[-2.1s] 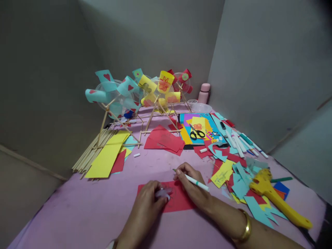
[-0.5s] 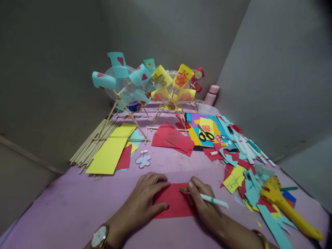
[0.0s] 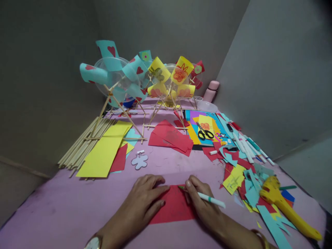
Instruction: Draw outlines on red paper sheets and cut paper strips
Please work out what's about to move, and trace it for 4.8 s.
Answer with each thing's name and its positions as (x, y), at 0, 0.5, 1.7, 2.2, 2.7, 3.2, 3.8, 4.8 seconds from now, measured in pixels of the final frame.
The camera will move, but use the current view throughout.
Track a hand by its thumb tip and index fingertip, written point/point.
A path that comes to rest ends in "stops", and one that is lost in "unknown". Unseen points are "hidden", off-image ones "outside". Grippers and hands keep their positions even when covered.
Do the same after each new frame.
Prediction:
right hand: (186, 180)/(190, 196) (188, 179)/(193, 195) (184, 182)/(190, 196) (183, 183)/(191, 197) stops

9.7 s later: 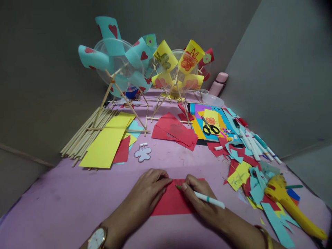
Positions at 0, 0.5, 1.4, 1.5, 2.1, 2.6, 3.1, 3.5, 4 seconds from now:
white and green marker: (201, 196) (201, 198) (201, 199) (200, 200) (197, 203) (197, 204) (197, 203) (199, 203) (201, 203)
right hand: (183, 183)/(189, 195) (182, 185)/(189, 197) (182, 185)/(188, 198) (181, 186)/(187, 199) (177, 193)/(183, 204) (176, 192)/(184, 204) (177, 194)/(185, 206) (178, 194)/(187, 206) (180, 192)/(189, 205)

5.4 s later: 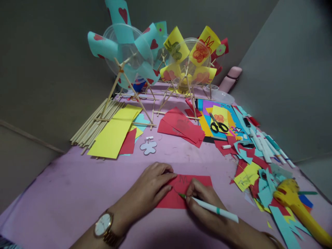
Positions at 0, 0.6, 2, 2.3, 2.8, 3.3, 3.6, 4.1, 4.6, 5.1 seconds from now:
white and green marker: (209, 207) (208, 207) (208, 211) (208, 211) (208, 212) (209, 210) (214, 198) (217, 226) (214, 231) (215, 230)
left hand: (171, 186)/(179, 180) (172, 185)/(180, 180) (172, 187)/(180, 180) (172, 186)/(180, 180) (172, 186)/(180, 180) (171, 186)/(179, 180) (171, 186)/(180, 180) (175, 194)/(181, 179) (177, 200)/(180, 178) (177, 200)/(181, 178)
right hand: (189, 200)/(189, 201) (188, 201)/(189, 202) (187, 201)/(188, 204) (187, 202)/(189, 204) (191, 204)/(190, 207) (191, 209)/(192, 210) (193, 197)/(198, 198) (195, 211)/(197, 217) (192, 210)/(194, 219) (193, 209)/(195, 217)

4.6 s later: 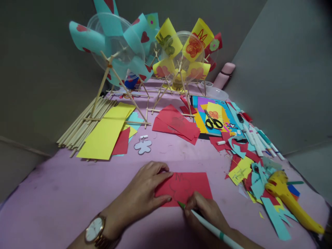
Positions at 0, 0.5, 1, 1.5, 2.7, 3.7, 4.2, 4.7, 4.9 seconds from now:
white and green marker: (210, 227) (211, 226) (213, 223) (216, 215) (219, 216) (220, 211) (218, 209) (216, 208) (215, 207)
right hand: (188, 208)/(191, 217) (189, 206)/(191, 214) (191, 206)/(193, 212) (193, 204)/(198, 208) (198, 205)/(200, 209) (199, 199)/(202, 204) (196, 197)/(200, 202) (195, 195)/(197, 200) (195, 194)/(197, 199)

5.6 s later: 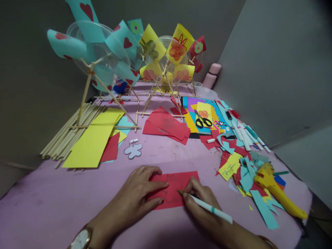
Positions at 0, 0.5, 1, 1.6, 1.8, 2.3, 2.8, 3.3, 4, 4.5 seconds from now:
white and green marker: (205, 206) (211, 204) (207, 206) (209, 205) (210, 204) (210, 203) (209, 200) (205, 197) (201, 198) (200, 198)
right hand: (185, 197)/(188, 200) (188, 194)/(192, 199) (186, 196)/(189, 199) (189, 195)/(192, 199) (190, 193)/(192, 197) (189, 191)/(192, 196) (189, 188)/(191, 193) (186, 186)/(189, 190) (182, 187)/(184, 191) (182, 188)/(183, 190)

